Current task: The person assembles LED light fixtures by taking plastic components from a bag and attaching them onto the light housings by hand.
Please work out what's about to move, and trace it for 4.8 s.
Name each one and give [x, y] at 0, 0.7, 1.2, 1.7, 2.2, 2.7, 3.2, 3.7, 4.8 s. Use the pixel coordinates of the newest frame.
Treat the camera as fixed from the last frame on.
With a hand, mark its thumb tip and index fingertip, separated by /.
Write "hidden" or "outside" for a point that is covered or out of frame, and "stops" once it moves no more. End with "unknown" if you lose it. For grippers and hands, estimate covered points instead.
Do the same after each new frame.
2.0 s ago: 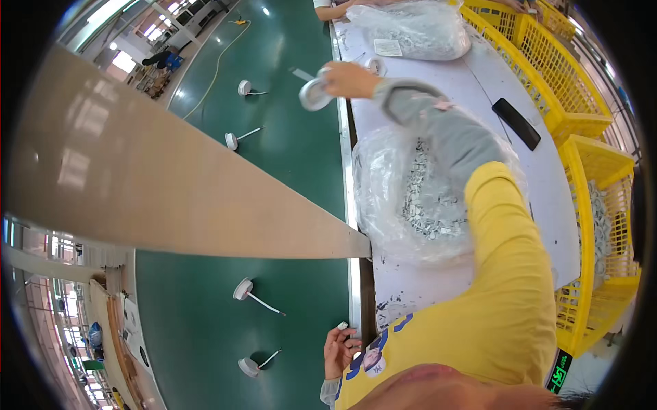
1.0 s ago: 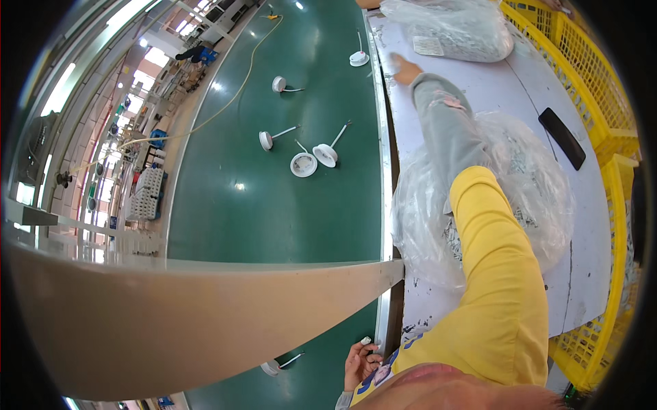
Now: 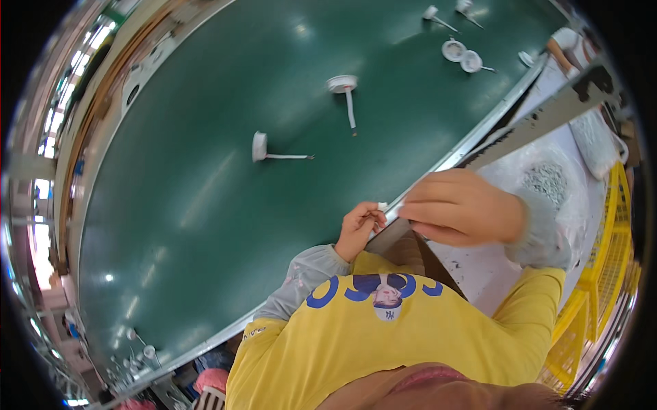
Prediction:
white round LED housing with wire: [342, 84] [366, 67] [344, 164] [335, 191] [331, 198] [322, 202] [305, 216] [309, 211] [326, 203]
left hand: [374, 219]/[381, 207] [341, 211]/[347, 201] [310, 186]/[332, 175] [325, 200]/[330, 186] [331, 202]/[334, 185] [311, 198]/[332, 187] [286, 195]/[325, 186] [277, 196]/[311, 178] [319, 200]/[328, 190]
right hand: [423, 225]/[411, 211] [368, 76]/[378, 85] [358, 185]/[355, 181] [364, 177]/[356, 166] [352, 191]/[342, 181] [344, 207]/[336, 187] [340, 236]/[316, 229] [333, 221]/[320, 209] [525, 194]/[527, 192]

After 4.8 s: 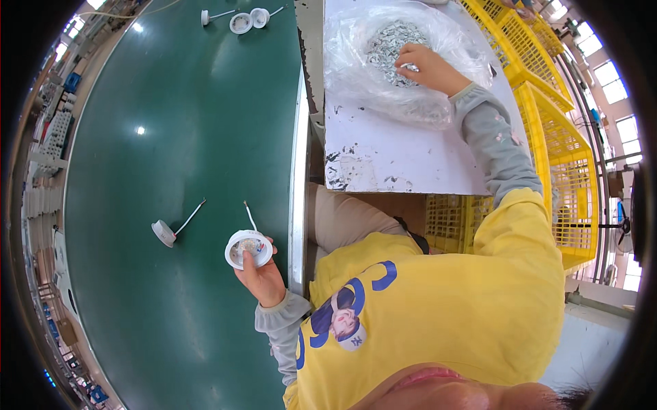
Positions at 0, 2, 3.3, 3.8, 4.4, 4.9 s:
white round LED housing with wire: [248, 250] [247, 259] [268, 237] [255, 242] [247, 252] [258, 254]
small white plastic clip: hidden [258, 297] [253, 200] [257, 205] [251, 206] [253, 219]
left hand: [243, 253]/[243, 237] [244, 260]/[229, 258] [260, 236]/[256, 225] [250, 240]/[243, 228] [243, 252]/[235, 235] [252, 252]/[243, 237]
right hand: [400, 69]/[399, 66] [271, 276]/[256, 275] [260, 201]/[252, 198] [262, 201]/[256, 199] [259, 210]/[251, 206] [261, 220]/[257, 215]

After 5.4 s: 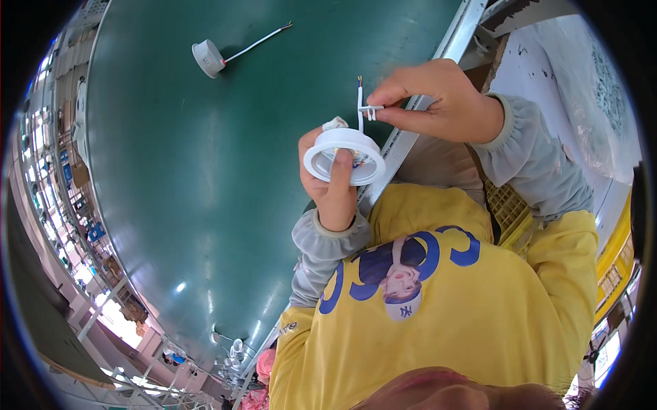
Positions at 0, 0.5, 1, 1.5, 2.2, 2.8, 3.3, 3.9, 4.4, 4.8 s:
white round LED housing with wire: [344, 156] [371, 156] [375, 154] [351, 150] [397, 148] [397, 149] [398, 150] [390, 149] stops
left hand: [338, 150]/[322, 126] [363, 148]/[359, 127] [369, 146]/[366, 119] [344, 150]/[329, 132] [381, 140]/[380, 116] [382, 140]/[387, 124] [384, 141]/[384, 127] [384, 141]/[377, 129] [380, 140]/[374, 130] [375, 137]/[372, 132]
right hand: [386, 118]/[378, 104] [393, 116]/[383, 111] [377, 117]/[369, 117] [380, 102]/[371, 94] [392, 119]/[376, 113] [395, 116]/[383, 112] [399, 118]/[384, 115] [394, 141]/[378, 122] stops

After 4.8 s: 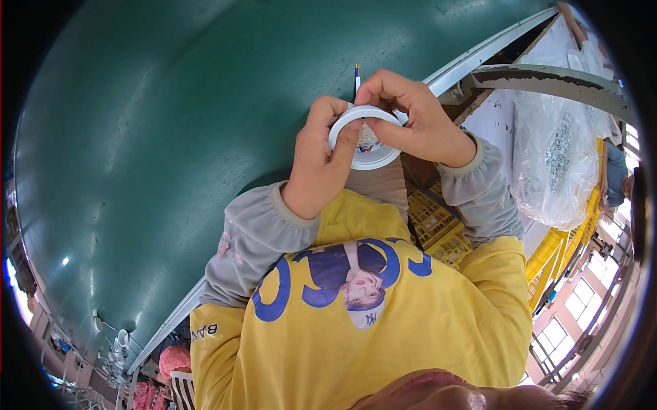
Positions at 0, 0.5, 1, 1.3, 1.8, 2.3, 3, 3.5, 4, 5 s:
left hand: [358, 120]/[353, 115] [355, 119]/[350, 112] [356, 118]/[349, 110] [360, 118]/[352, 109] [352, 110]/[346, 103] [359, 117]/[354, 110] [362, 121]/[358, 117] [361, 125]/[356, 119] [364, 125]/[360, 120] [368, 129]/[365, 120]
right hand: [372, 126]/[363, 109] [370, 117]/[358, 94] [366, 122]/[368, 105] [373, 120]/[369, 104] [374, 118]/[366, 108] [375, 120]/[373, 114] [376, 129]/[378, 121] [373, 134]/[379, 123] [377, 136]/[382, 122] [375, 139]/[395, 130]

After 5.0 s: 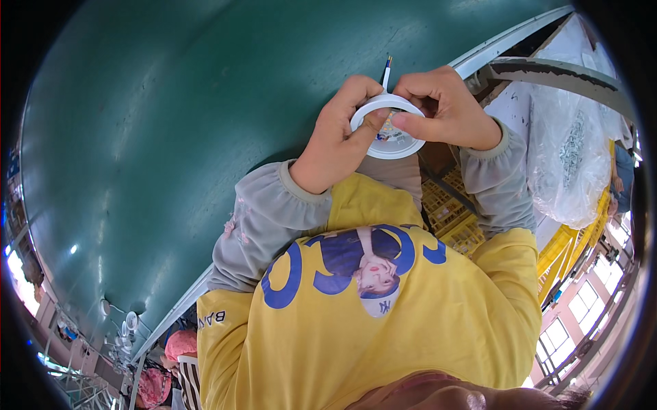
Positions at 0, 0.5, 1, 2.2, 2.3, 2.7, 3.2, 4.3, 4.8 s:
white round LED housing with wire: [388, 126] [390, 130] [388, 118] [385, 125] [387, 125] [380, 128] [383, 128] [374, 111] [356, 139]
left hand: [388, 113]/[384, 104] [390, 118]/[386, 107] [388, 107]/[383, 99] [362, 86]/[372, 100] [362, 87]/[373, 101] [361, 91]/[370, 103] [370, 93]/[370, 109] [312, 85]/[357, 60] [327, 79]/[369, 69]
right hand: [395, 124]/[415, 116] [397, 128]/[416, 120] [397, 111]/[405, 107] [392, 121]/[400, 113] [394, 122]/[402, 115] [387, 128]/[400, 116] [393, 130]/[392, 119] [391, 133]/[398, 99] [389, 145]/[378, 117]

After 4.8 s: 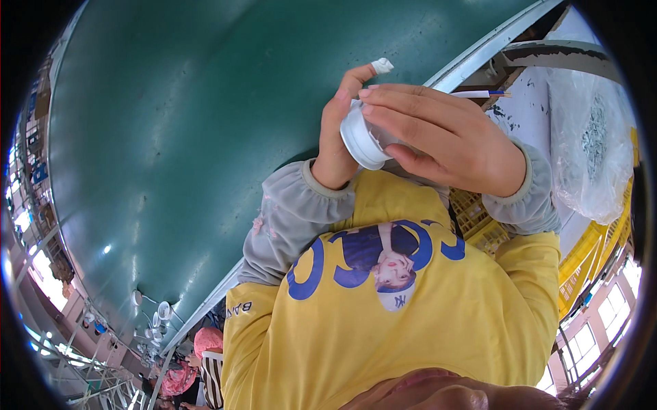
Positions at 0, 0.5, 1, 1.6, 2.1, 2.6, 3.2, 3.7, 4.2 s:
white round LED housing with wire: [368, 135] [377, 138] [368, 129] [372, 125] [604, 229] [516, 307] hidden hidden hidden
white round LED housing with wire: hidden hidden hidden outside outside outside outside outside [433, 85]
left hand: [336, 80]/[378, 67] [354, 81]/[404, 89] [330, 81]/[388, 93] [329, 78]/[383, 81] [370, 93]/[378, 93] [372, 86]/[377, 82] [391, 108]/[396, 93] [393, 113]/[399, 99] [359, 76]/[385, 73]
right hand: [398, 138]/[380, 112] [409, 146]/[383, 124] [392, 155]/[385, 119] [391, 161]/[362, 95] [583, 229]/[616, 229] [524, 299]/[526, 308] [438, 11]/outside outside [440, 80]/[415, 54]

